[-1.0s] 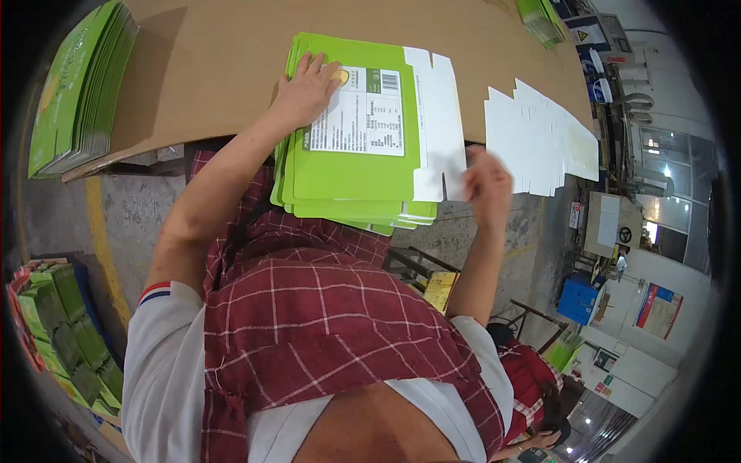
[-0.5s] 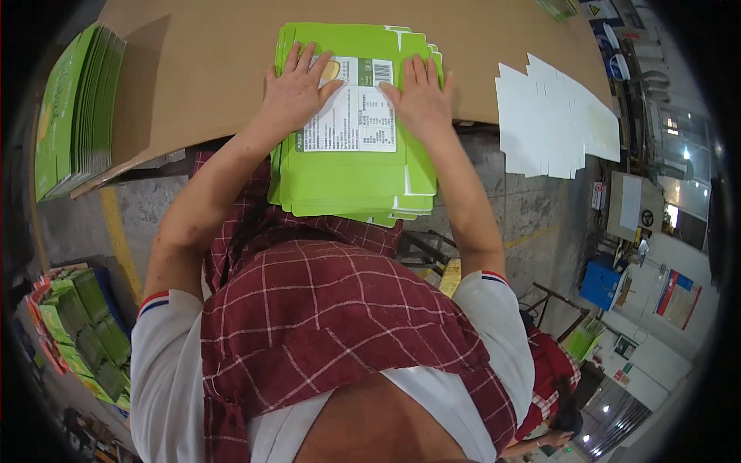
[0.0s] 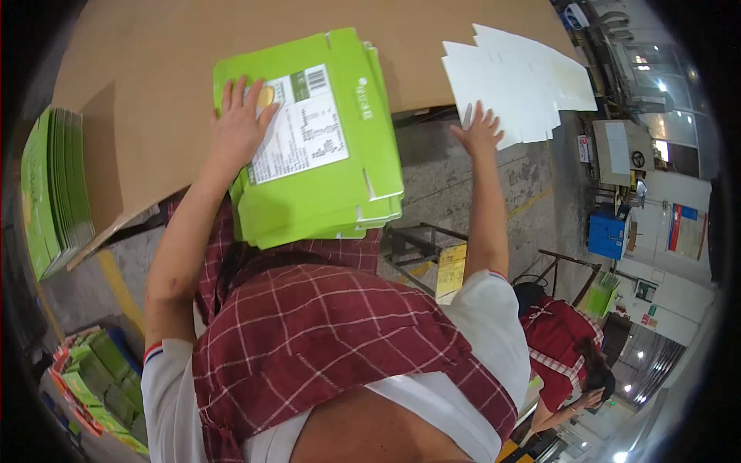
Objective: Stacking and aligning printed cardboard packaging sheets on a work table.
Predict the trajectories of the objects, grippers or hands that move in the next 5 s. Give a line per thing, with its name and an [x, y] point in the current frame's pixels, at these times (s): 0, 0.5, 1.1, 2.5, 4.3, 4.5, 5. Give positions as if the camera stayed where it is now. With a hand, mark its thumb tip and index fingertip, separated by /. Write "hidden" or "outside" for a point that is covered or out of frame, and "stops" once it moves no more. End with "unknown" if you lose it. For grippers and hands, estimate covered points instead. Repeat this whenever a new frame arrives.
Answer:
green and white printed carton sheet: [486, 95] [432, 98] [314, 131] [307, 142] hidden hidden hidden
green and white printed carton sheet: hidden hidden [501, 102] [498, 96] [300, 133] [293, 125] [293, 125]
left hand: [273, 106]/[256, 79] [275, 99]/[255, 74] [293, 97]/[266, 68] [276, 110]/[256, 82] [285, 108]/[257, 80] [278, 104]/[251, 77] [278, 104]/[251, 76]
right hand: [462, 120]/[480, 101] [496, 145]/[484, 127] [370, 161]/[350, 159] [469, 116]/[476, 110] [329, 180]/[351, 144] [442, 137]/[452, 123] [447, 116]/[449, 89]

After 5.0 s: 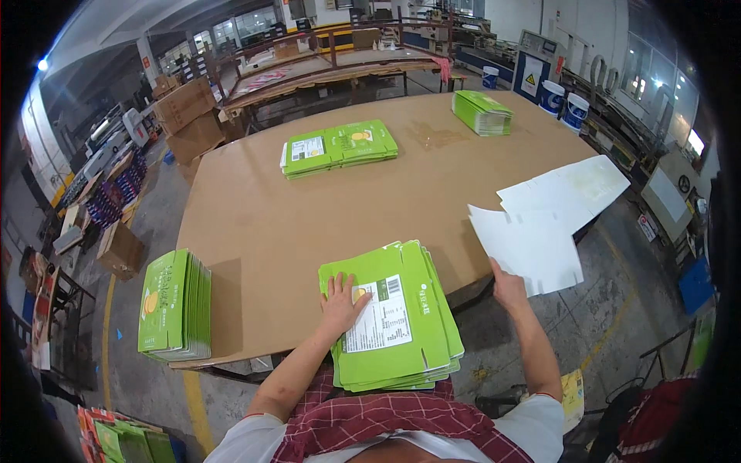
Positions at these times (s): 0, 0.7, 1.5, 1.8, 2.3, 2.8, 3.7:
green and white printed carton sheet: [527, 247] [384, 306] [391, 316] [383, 319] [380, 312] stops
green and white printed carton sheet: [562, 194] [562, 194] [562, 194] [562, 194] [562, 194] [545, 213] [512, 247]
left hand: [369, 297]/[347, 276] [358, 274]/[342, 255] [367, 290]/[357, 273] unknown
right hand: [500, 281]/[494, 258] [424, 343]/[418, 330] [410, 281]/[408, 261] [413, 353]/[425, 320] [470, 228]/[470, 219] [565, 235]/[568, 244] [525, 281]/[532, 279]

